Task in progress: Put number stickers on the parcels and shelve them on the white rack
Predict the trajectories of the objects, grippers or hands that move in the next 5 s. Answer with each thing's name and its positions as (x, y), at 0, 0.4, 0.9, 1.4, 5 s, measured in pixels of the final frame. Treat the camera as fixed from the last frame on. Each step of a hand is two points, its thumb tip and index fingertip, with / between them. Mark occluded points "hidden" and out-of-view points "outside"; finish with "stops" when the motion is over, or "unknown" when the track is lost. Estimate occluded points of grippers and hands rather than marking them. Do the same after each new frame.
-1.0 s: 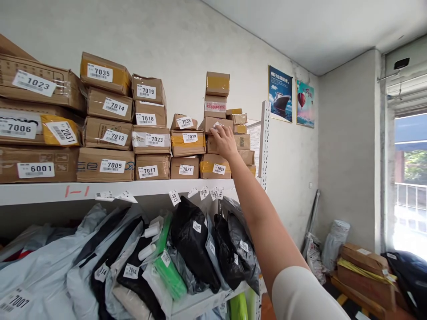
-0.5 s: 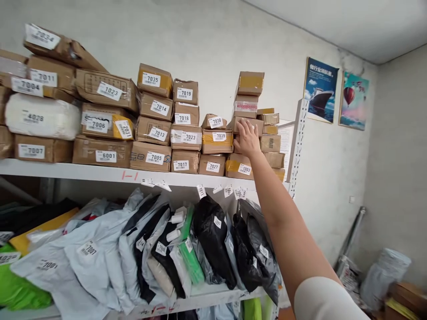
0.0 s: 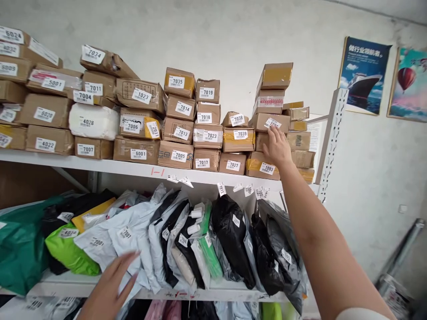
right hand: (264, 145)/(267, 130) (269, 154)/(271, 142) (192, 201)/(188, 186) (182, 204)/(177, 193) unknown

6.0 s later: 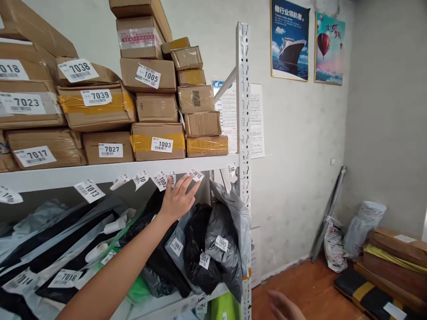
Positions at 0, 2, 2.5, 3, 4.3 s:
white number sticker 1002: (161, 181) (161, 181) (160, 184) (152, 177) (127, 148)
left hand: (190, 195)/(201, 183) (152, 189)/(156, 188) (157, 190)/(163, 190) (160, 175)/(157, 177) (122, 155)/(136, 148)
right hand: (264, 293)/(264, 286) (238, 163)/(251, 152) unknown

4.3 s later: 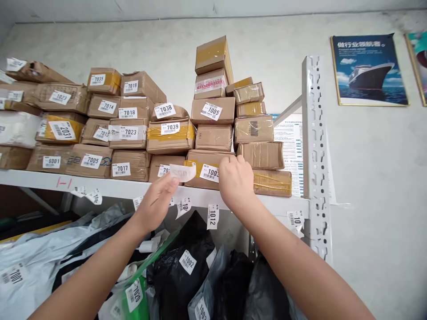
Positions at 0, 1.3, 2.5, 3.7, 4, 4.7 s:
white number sticker 1002: (182, 172) (194, 173) (192, 160) (207, 168) (204, 170) (205, 171)
white number sticker 1003: (210, 173) (209, 173) (207, 174) (244, 215) (237, 163) (212, 134)
left hand: (178, 180)/(191, 173) (192, 185)/(194, 185) (191, 168)/(195, 173) (209, 178)/(215, 171) (222, 192)/(213, 171) (206, 154)/(212, 137)
right hand: (229, 167)/(225, 169) (219, 173)/(217, 167) (215, 180)/(215, 185) (256, 224)/(259, 226) (249, 168)/(251, 167) (215, 140)/(216, 132)

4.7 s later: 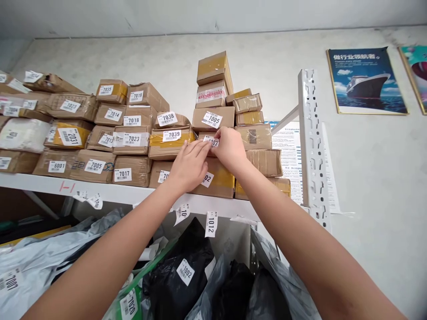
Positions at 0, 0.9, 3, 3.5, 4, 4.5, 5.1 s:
white number sticker 1005: (211, 119) (211, 119) (211, 119) (209, 121) (205, 127) (211, 96) (217, 96)
left hand: (205, 161)/(210, 144) (212, 168)/(213, 155) (204, 134)/(207, 111) (201, 132)/(207, 111) (200, 132)/(206, 115) (202, 134)/(207, 111) (217, 114)/(222, 104)
right hand: (214, 147)/(215, 140) (224, 150)/(219, 153) (216, 114)/(216, 114) (213, 119)/(214, 121) (208, 127)/(214, 130) (212, 92)/(217, 81) (229, 76)/(234, 67)

